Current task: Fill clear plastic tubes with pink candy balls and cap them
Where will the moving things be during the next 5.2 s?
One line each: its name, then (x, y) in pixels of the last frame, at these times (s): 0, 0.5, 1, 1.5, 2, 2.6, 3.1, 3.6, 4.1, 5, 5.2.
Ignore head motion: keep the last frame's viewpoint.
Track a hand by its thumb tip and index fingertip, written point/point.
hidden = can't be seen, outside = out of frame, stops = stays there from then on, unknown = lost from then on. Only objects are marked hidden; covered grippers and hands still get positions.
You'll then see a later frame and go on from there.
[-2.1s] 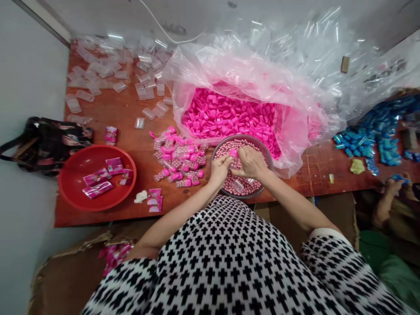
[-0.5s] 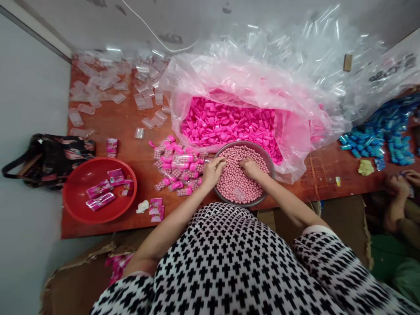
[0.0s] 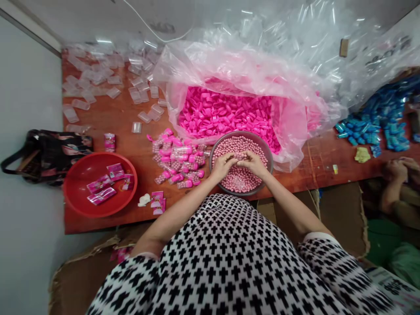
clear plastic tube: (233, 158) (235, 164) (234, 158) (225, 160) (224, 167) (226, 152) (224, 150) (224, 142) (228, 148) (228, 157) (227, 154)
clear plastic tube: (240, 183) (240, 183) (240, 183) (240, 182) (248, 171) (244, 164) stops
pink plastic cap: hidden hidden hidden hidden hidden hidden hidden (258, 114) (235, 143) (235, 153) (232, 149)
left hand: (236, 160)/(238, 156) (237, 167)/(240, 163) (234, 159)/(236, 156) (230, 160)/(231, 156) (230, 166)/(229, 163) (232, 152)/(232, 149) (230, 148)/(230, 145) (230, 142)/(231, 138) (235, 151)/(237, 147) (232, 159)/(233, 156) (231, 156)/(231, 153)
right hand: (238, 163)/(239, 156) (238, 169)/(237, 163) (238, 162)/(237, 159) (239, 184)/(241, 179) (249, 167)/(250, 159) (257, 110)/(254, 111) (253, 104)/(251, 102) (254, 115)/(256, 105) (239, 149)/(235, 143) (234, 165)/(229, 149) (228, 166)/(231, 142)

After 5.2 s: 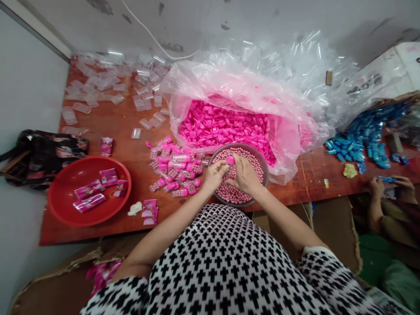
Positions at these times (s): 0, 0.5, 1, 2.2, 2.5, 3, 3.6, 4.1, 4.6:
clear plastic tube: (226, 164) (214, 165) (177, 159) hidden hidden hidden hidden hidden hidden
clear plastic tube: (241, 175) (241, 175) (241, 175) (219, 171) (230, 169) (230, 168) (233, 172) (223, 160) (229, 165)
pink plastic cap: (230, 160) (218, 160) (183, 155) hidden hidden hidden hidden hidden hidden
pink plastic cap: hidden hidden hidden hidden hidden hidden hidden (259, 132) (240, 151)
left hand: (230, 167)/(230, 164) (220, 165)/(218, 163) (183, 161)/(179, 153) (222, 175)/(224, 166) (231, 173)/(233, 167) (231, 172)/(234, 167) (233, 173)/(236, 172) (229, 160)/(230, 156) (233, 167)/(235, 162)
right hand: (226, 176)/(230, 154) (217, 177)/(218, 154) (236, 148)/(236, 148) (230, 172)/(227, 169) (235, 173)/(234, 166) (234, 173)/(231, 168) (236, 177)/(236, 178) (261, 137)/(257, 134) (244, 157)/(242, 152)

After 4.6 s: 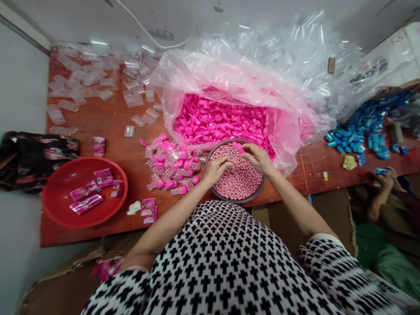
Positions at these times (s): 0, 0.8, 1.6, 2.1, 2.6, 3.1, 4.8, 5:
clear plastic tube: (227, 162) (227, 177) (223, 185) (220, 174) (176, 157) hidden hidden hidden
pink plastic cap: (238, 147) (233, 174) (229, 184) (225, 170) (181, 154) hidden hidden hidden
bunch of empty clear tubes: hidden hidden hidden hidden hidden (308, 50) (271, 128) (246, 152)
left hand: (231, 164)/(233, 159) (235, 180)/(232, 185) (227, 188)/(224, 192) (226, 174)/(225, 173) (186, 153)/(184, 149) (292, 47)/(288, 36) (266, 133)/(266, 121) (245, 149)/(244, 141)
right hand: (243, 153)/(241, 148) (237, 182)/(233, 177) (228, 191)/(220, 179) (222, 180)/(224, 162) (218, 169)/(224, 140) (309, 73)/(316, 72) (269, 135)/(267, 123) (249, 148)/(247, 138)

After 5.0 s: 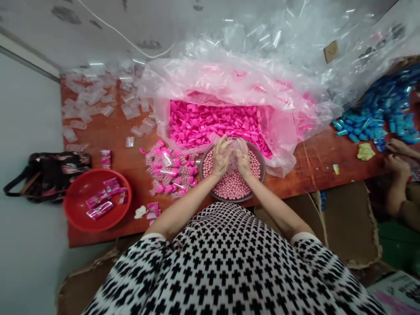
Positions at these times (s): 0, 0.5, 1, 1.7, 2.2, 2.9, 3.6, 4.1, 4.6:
bunch of empty clear tubes: (232, 155) (238, 162) (238, 166) (228, 188) (223, 172) (220, 193) (215, 206) (219, 206) (218, 200)
left hand: (232, 151)/(232, 142) (232, 161)/(239, 156) (233, 161)/(234, 153) (230, 201)/(235, 182) (214, 186)/(209, 179) (228, 197)/(229, 184) (219, 215)/(220, 188) (210, 200)/(221, 173) (228, 214)/(215, 172)
right hand: (237, 150)/(236, 138) (245, 155)/(242, 146) (244, 160)/(240, 161) (228, 190)/(227, 197) (225, 172)/(237, 162) (230, 200)/(227, 188) (219, 216)/(222, 185) (214, 220)/(220, 182) (213, 212)/(222, 178)

